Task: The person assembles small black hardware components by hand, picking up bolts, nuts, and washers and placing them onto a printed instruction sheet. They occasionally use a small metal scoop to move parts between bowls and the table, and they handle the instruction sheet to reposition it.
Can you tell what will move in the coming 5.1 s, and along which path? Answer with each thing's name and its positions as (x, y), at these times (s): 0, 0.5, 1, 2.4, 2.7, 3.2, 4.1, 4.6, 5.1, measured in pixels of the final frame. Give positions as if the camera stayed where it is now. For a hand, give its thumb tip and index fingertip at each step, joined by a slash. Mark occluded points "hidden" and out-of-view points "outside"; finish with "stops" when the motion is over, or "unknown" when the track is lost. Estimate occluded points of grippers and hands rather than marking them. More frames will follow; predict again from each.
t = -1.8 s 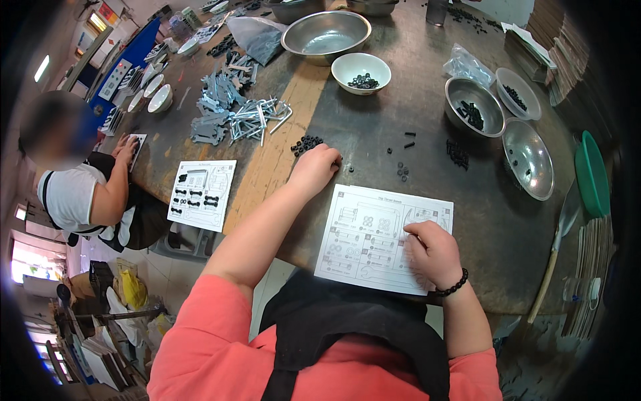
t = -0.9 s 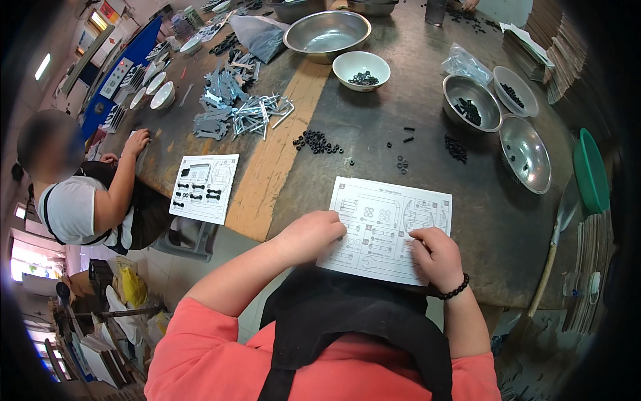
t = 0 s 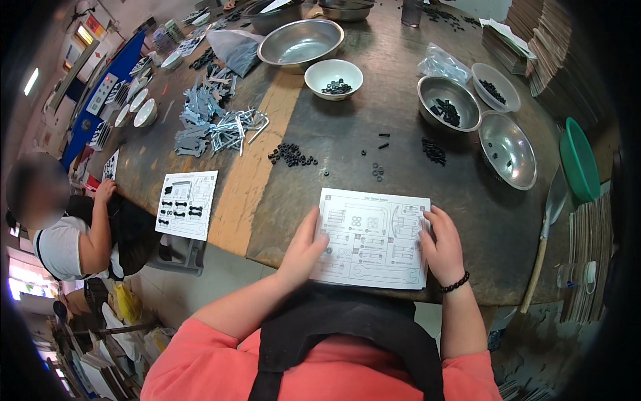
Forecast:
small deep steel bowl: (449, 104) (449, 104) (449, 104) (449, 104) (449, 104) (449, 104) (449, 104) (451, 104) (424, 111)
heap of black bolts: (446, 111) (446, 111) (446, 111) (446, 111) (446, 111) (446, 111) (446, 111) (448, 111) (419, 118)
pair of black washers: (379, 171) (379, 172) (380, 170) (350, 252) stops
left hand: (322, 238)/(314, 210) (319, 236)/(313, 211) (324, 235)/(319, 209) (332, 261)/(341, 247) (323, 256)/(326, 245) (321, 253)/(324, 239) (336, 197)/(344, 180) (368, 162)/(372, 135) (380, 150)/(390, 135)
right hand: (422, 235)/(426, 215) (387, 172)/(386, 173) (384, 168)/(384, 168) (369, 263)/(360, 256) (371, 263)/(362, 256) (400, 234)/(395, 224) (402, 177)/(395, 159) (439, 132)/(438, 126) (435, 142)/(443, 127)

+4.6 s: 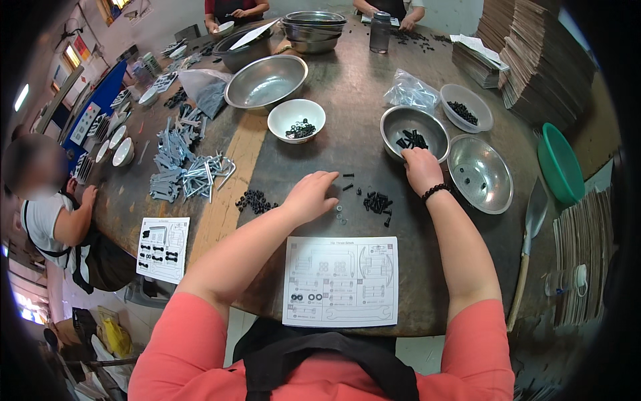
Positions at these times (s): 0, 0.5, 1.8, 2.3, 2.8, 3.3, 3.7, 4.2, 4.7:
small deep steel bowl: (415, 134) (386, 146) (351, 151) (344, 146) (396, 119) (389, 115) stops
heap of black bolts: (413, 140) (382, 152) (354, 157) (343, 181) stops
few black bolts: hidden hidden hidden hidden hidden hidden (323, 190) (312, 218) (312, 223)
few black bolts: hidden hidden hidden hidden hidden hidden hidden (344, 193) (347, 214)
left hand: (333, 203)/(335, 174) (345, 189)/(354, 172) (331, 208)/(333, 203) (327, 210)/(329, 203) (327, 209)/(332, 205) (317, 193)/(323, 188) (314, 197)/(315, 194) (305, 219)/(312, 214) (304, 231)/(306, 224)
right hand: (404, 164)/(403, 158) (400, 175)/(408, 159) (391, 161)/(397, 132) (385, 162)/(386, 134) (408, 136)/(403, 139) (345, 196)/(353, 191) (348, 196)/(348, 195) (348, 200)/(348, 198) (347, 221)/(347, 219)

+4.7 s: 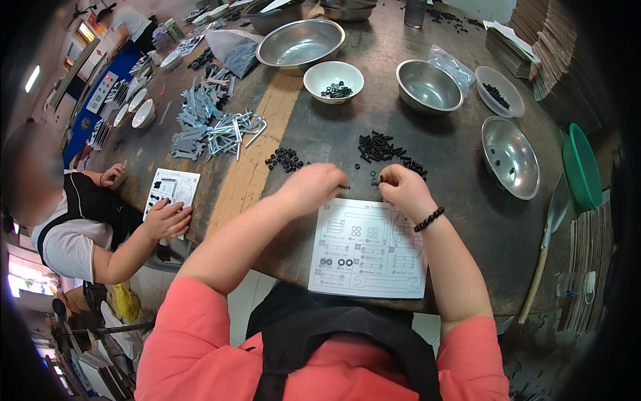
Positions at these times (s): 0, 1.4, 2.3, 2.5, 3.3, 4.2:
few black bolts: (345, 186) (337, 227) stops
few black bolts: (381, 179) (345, 214) (342, 223) (342, 223) (340, 222) (335, 222)
left hand: (336, 194)/(338, 187) (336, 236)/(341, 215) (337, 233)/(340, 222) (336, 235)/(341, 222) (336, 232)/(341, 221) (316, 222)/(329, 211)
right hand: (380, 187)/(380, 185) (354, 215)/(355, 209) (351, 230)/(353, 230) (352, 230)/(353, 230) (355, 228)/(353, 225) (399, 202)/(393, 195)

